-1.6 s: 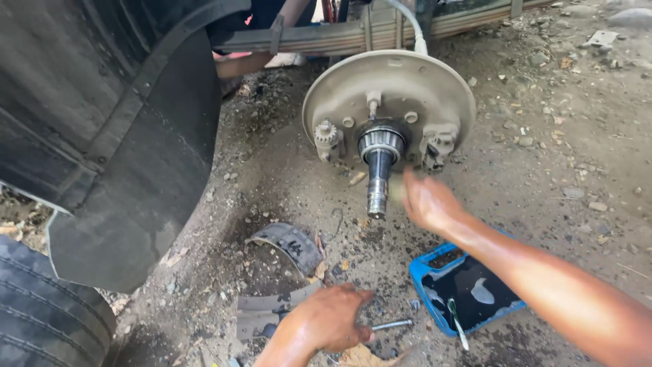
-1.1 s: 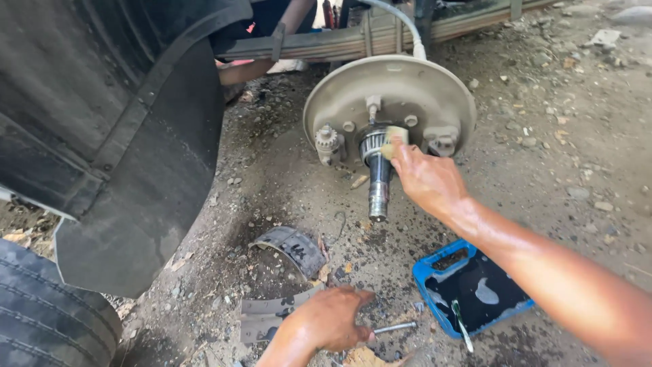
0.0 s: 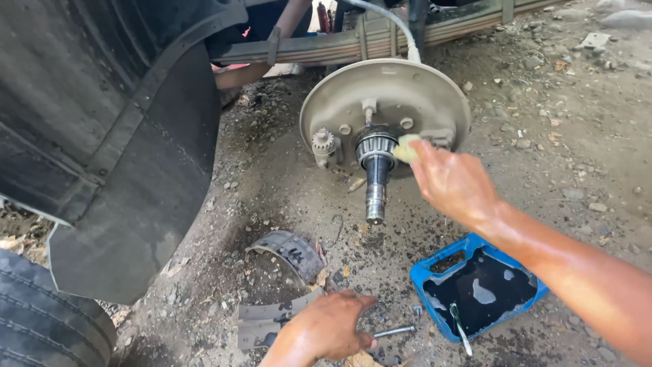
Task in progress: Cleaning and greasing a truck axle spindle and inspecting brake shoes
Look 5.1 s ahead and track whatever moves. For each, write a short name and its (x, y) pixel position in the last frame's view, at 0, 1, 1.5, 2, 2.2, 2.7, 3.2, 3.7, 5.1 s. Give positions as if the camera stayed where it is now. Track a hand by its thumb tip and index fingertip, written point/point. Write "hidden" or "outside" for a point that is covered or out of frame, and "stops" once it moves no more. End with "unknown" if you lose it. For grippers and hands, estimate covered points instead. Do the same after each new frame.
yellow sponge: (407, 149) (435, 238) hidden hidden hidden hidden hidden hidden hidden
left hand: (370, 346)/(370, 304) (368, 345)/(371, 301) (364, 347)/(365, 306) (365, 349)/(366, 303) (367, 347)/(365, 310) (367, 349)/(363, 309) (362, 349)/(362, 309) (364, 347)/(360, 313) (364, 349)/(362, 308)
right hand: (419, 157)/(421, 142) (447, 233)/(462, 239) (468, 293)/(457, 278) (486, 284)/(459, 276) (476, 283)/(476, 276) (496, 280)/(483, 276) (489, 270)/(489, 273) (472, 265)/(495, 284) (468, 278)/(476, 277)

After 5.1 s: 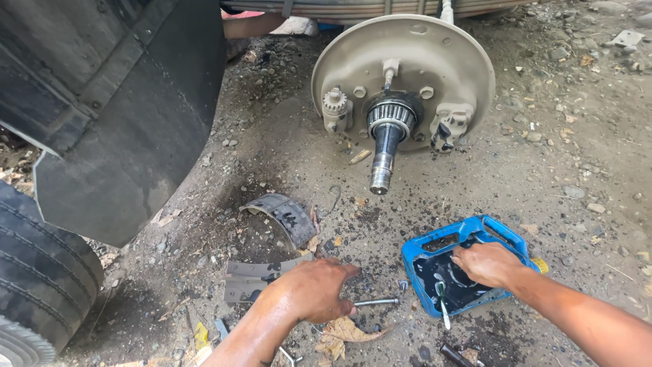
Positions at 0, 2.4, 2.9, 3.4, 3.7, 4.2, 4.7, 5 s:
left hand: (349, 313)/(351, 274) outside unknown
right hand: (456, 259)/(464, 260) (505, 261)/(507, 255) outside outside outside outside outside outside/(437, 346)

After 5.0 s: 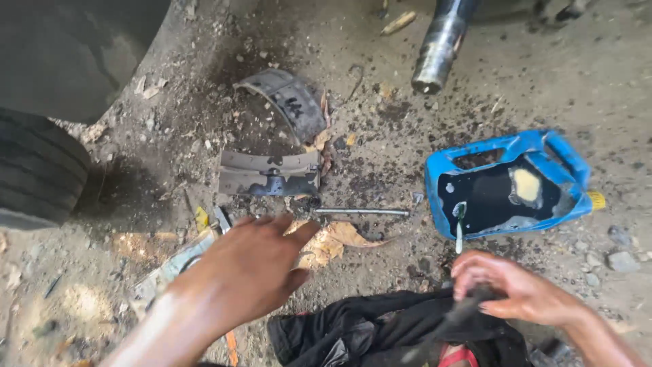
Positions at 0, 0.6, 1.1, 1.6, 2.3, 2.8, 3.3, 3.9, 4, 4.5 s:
black-handled flat screwdriver: (455, 318) outside outside (537, 21) (533, 76) (520, 83) (516, 98) (496, 66) (479, 96) (458, 113)
left hand: (302, 280)/(309, 232) (407, 315)/(419, 268) (360, 300)/(371, 278) (362, 297)/(378, 278) (355, 296)/(378, 281) (346, 290)/(373, 273) (347, 294)/(371, 277) (349, 307)/(373, 278) (354, 317)/(373, 276) (358, 320)/(372, 279)
right hand: (479, 319)/(452, 289) outside/(642, 187) outside (563, 65)/(561, 31) (529, 125)/(540, 92) (514, 126)/(519, 96) (521, 134)/(528, 107) (484, 113)/(494, 93) (469, 124)/(479, 109) (454, 134)/(463, 121)

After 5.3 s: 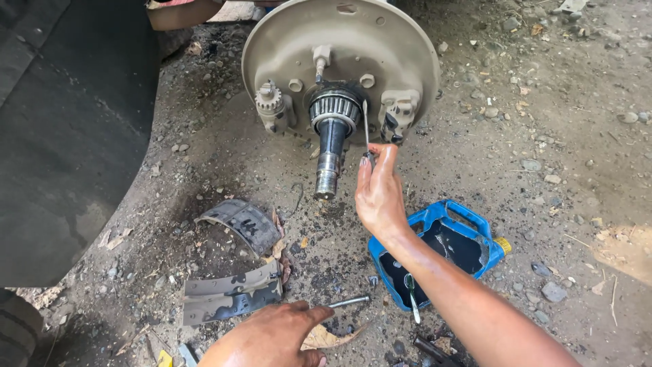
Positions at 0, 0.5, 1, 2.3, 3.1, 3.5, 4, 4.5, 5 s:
black-handled flat screwdriver: (367, 137) (368, 135) (360, 166) (363, 239) (357, 264) (363, 259) (378, 258) (364, 259) (336, 258)
left hand: (313, 359)/(328, 316) (311, 361)/(327, 317) (310, 360)/(326, 314) (357, 263)/(348, 268) (348, 274)/(352, 273) (355, 273)/(359, 271) (375, 278)/(371, 271) (357, 274)/(358, 273) (335, 267)/(335, 257)
right hand: (365, 162)/(373, 150) (366, 164)/(372, 150) (361, 178)/(363, 169) (368, 256)/(374, 255) (403, 268)/(392, 267) (401, 263)/(393, 258) (403, 257)/(388, 236) (401, 213)/(396, 191) (436, 240)/(432, 223)

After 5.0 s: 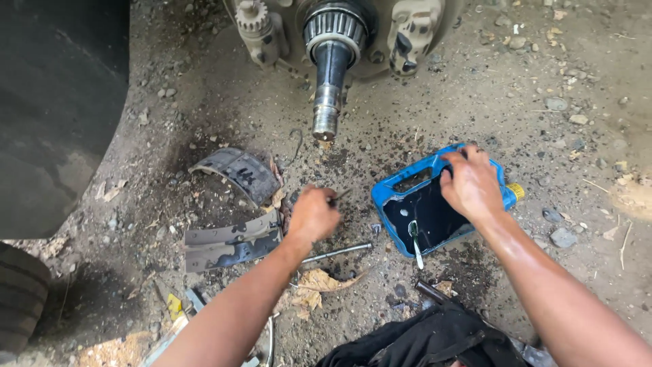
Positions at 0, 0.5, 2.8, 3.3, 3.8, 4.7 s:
black-handled flat screwdriver: (336, 198) (196, 144) (420, 248) outside outside outside
metal claw hammer: (435, 296) (473, 302) hidden hidden outside hidden
left hand: (335, 206)/(335, 196) (215, 140)/(208, 142) (448, 231)/(440, 210) outside outside outside
right hand: (444, 177)/(441, 159) (482, 340)/(475, 317) unknown

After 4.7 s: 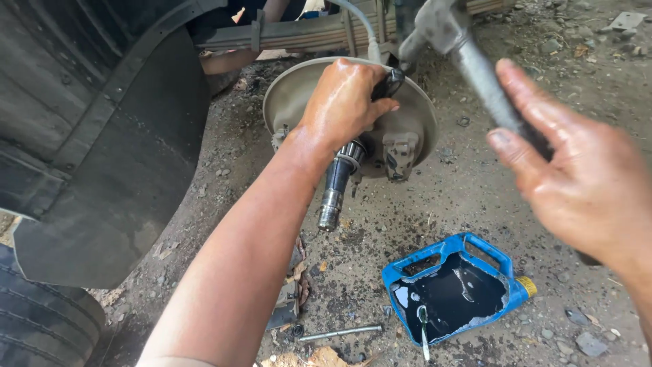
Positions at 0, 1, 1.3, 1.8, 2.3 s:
metal claw hammer: (487, 90) (564, 74) (533, 85) (495, 89) (537, 80)
right hand: (504, 148)/(506, 64) (549, 93)/outside (526, 119)/(546, 29) (504, 138)/(507, 59) (527, 112)/(545, 26)

